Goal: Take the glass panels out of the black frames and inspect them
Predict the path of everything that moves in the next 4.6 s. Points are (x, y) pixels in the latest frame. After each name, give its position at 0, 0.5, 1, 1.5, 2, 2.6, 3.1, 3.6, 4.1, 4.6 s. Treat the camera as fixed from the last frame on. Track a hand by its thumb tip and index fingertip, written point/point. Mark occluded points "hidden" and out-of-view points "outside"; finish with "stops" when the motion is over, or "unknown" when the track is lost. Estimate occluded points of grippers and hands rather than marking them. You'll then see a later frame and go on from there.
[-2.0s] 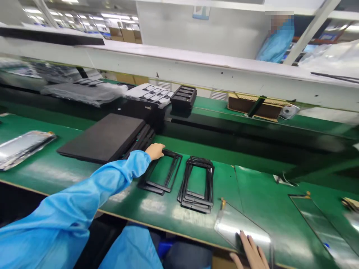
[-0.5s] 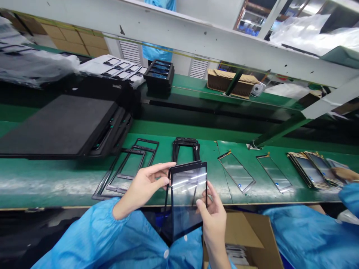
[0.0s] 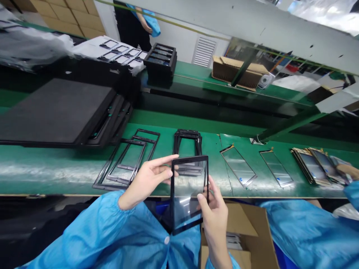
black-bordered glass panel: (190, 194) (190, 191) (190, 207) (187, 199) (187, 196) (189, 205) (183, 203) (186, 207) (194, 199) (193, 198)
black plastic frame: (188, 194) (190, 191) (190, 207) (187, 199) (187, 196) (189, 205) (183, 203) (186, 207) (194, 199) (193, 198)
left hand: (176, 171)/(178, 156) (178, 171)/(179, 158) (179, 184)/(181, 170) (184, 182)/(188, 170) (175, 175)/(169, 165) (187, 184)/(188, 184) (190, 179)/(196, 175) (189, 181)/(193, 178) (189, 180)/(189, 169) (183, 178)/(179, 164)
right hand: (200, 192)/(208, 176) (203, 193)/(213, 177) (219, 181)/(214, 177) (216, 186)/(206, 187) (231, 185)/(219, 188) (220, 194)/(215, 191) (224, 185)/(211, 182) (225, 185)/(210, 192) (237, 188)/(226, 180) (229, 192)/(226, 188)

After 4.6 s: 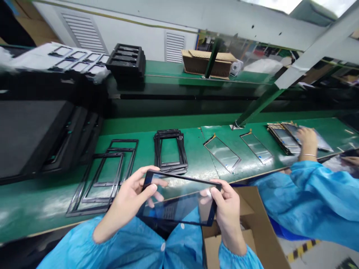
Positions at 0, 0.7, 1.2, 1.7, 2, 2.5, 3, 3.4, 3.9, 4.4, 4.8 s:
black-bordered glass panel: (178, 199) (76, 182) outside stops
black-bordered glass panel: (222, 153) (222, 153) (222, 153) (221, 168) (218, 175) (201, 186) (196, 180) (175, 185) (170, 192) (171, 192) (166, 193)
black plastic frame: (178, 199) (76, 182) outside stops
black plastic frame: (96, 184) (96, 184) (96, 184) (96, 184) (97, 178) (125, 202) (149, 184) (158, 185) (161, 186) (162, 188) (168, 193)
left hand: (159, 183)/(157, 168) (8, 182)/outside outside (110, 156)/(106, 151) (96, 150)/(99, 149) (111, 159)/(116, 143) (136, 163)/(137, 156) (141, 170)/(143, 157) (143, 173)/(145, 159) (144, 176)/(146, 162) (147, 177)/(149, 162)
right hand: (211, 184)/(209, 181) (190, 170)/(188, 161) unknown

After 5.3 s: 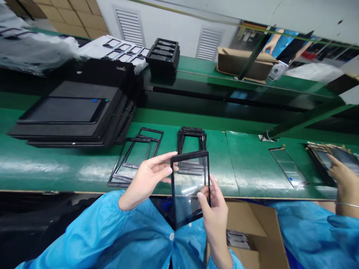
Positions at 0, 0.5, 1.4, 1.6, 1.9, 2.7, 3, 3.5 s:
black-bordered glass panel: (191, 189) (191, 203) (191, 192) (189, 194) (188, 192) (188, 202) (194, 206) (200, 209)
black plastic frame: (190, 189) (190, 203) (190, 192) (189, 194) (187, 192) (188, 202) (193, 206) (199, 209)
left hand: (175, 167)/(176, 152) (178, 180)/(181, 167) (176, 174)/(171, 163) (175, 174)/(169, 163) (171, 172)/(168, 162) (192, 178)/(199, 173) (193, 180)/(195, 175) (195, 200)/(205, 181)
right hand: (200, 191)/(208, 176) (216, 177)/(213, 168) (229, 181)/(217, 188) (228, 182)/(218, 190) (227, 185)/(219, 180) (223, 183)/(209, 176) (227, 181)/(212, 185) (215, 186)/(207, 186)

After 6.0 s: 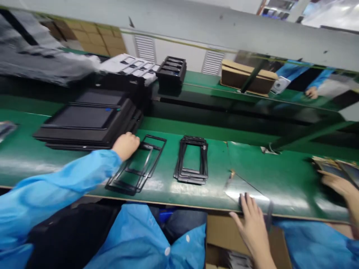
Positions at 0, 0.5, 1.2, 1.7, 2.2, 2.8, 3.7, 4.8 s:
black-bordered glass panel: (249, 197) (240, 203) (187, 206) (189, 206) (188, 210) (187, 205) (185, 207) (187, 204)
black plastic frame: (130, 168) (158, 170) (184, 197) (182, 198) (184, 195) (187, 204) stops
left hand: (142, 145)/(140, 145) (148, 152)/(152, 142) (168, 175)/(171, 161) (170, 178)/(173, 165) (168, 176)/(170, 163) (172, 180)/(175, 166) (176, 183)/(178, 170) (173, 183)/(173, 169)
right hand: (233, 209)/(237, 197) (248, 212)/(254, 201) (197, 201)/(205, 185) (200, 202)/(208, 186) (198, 204)/(206, 187) (198, 203)/(207, 186) (209, 198)/(218, 183) (225, 193)/(214, 197)

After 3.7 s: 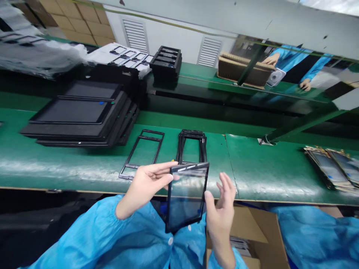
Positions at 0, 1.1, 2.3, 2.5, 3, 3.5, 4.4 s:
black-bordered glass panel: (187, 197) (186, 195) (184, 204) (184, 200) (188, 203) (187, 191) (153, 148)
black plastic frame: (187, 197) (186, 195) (184, 204) (184, 200) (188, 203) (187, 191) (153, 148)
left hand: (176, 174)/(177, 162) (173, 175)/(173, 162) (192, 188)/(201, 185) (189, 176)/(195, 171) (186, 179)/(191, 167) (174, 170)/(172, 163) (141, 124)/(143, 103)
right hand: (208, 188)/(216, 173) (224, 182)/(213, 186) (206, 192)/(202, 181) (219, 182)/(207, 177) (217, 181)/(205, 185) (228, 184)/(220, 177) (220, 175)/(218, 163)

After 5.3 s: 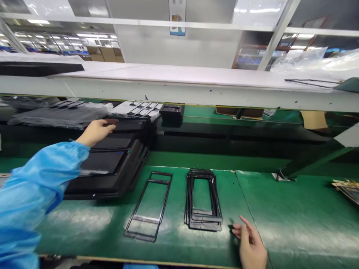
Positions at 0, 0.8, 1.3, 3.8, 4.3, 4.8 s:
black-bordered glass panel: (123, 126) (131, 127) (131, 127) hidden hidden hidden
black plastic frame: (123, 126) (131, 127) (131, 127) hidden hidden hidden
black plastic frame: (148, 210) (150, 206) (156, 195) hidden (165, 202) (165, 202)
stack of white sheets: hidden hidden hidden outside (281, 234) (277, 239)
left hand: (119, 121)/(121, 122) (146, 181)/(149, 174) (160, 176)/(160, 167) outside (270, 229)/(253, 198) (259, 209)/(247, 202)
right hand: (242, 224)/(240, 218) (244, 233)/(235, 224) (244, 233)/(235, 223) unknown

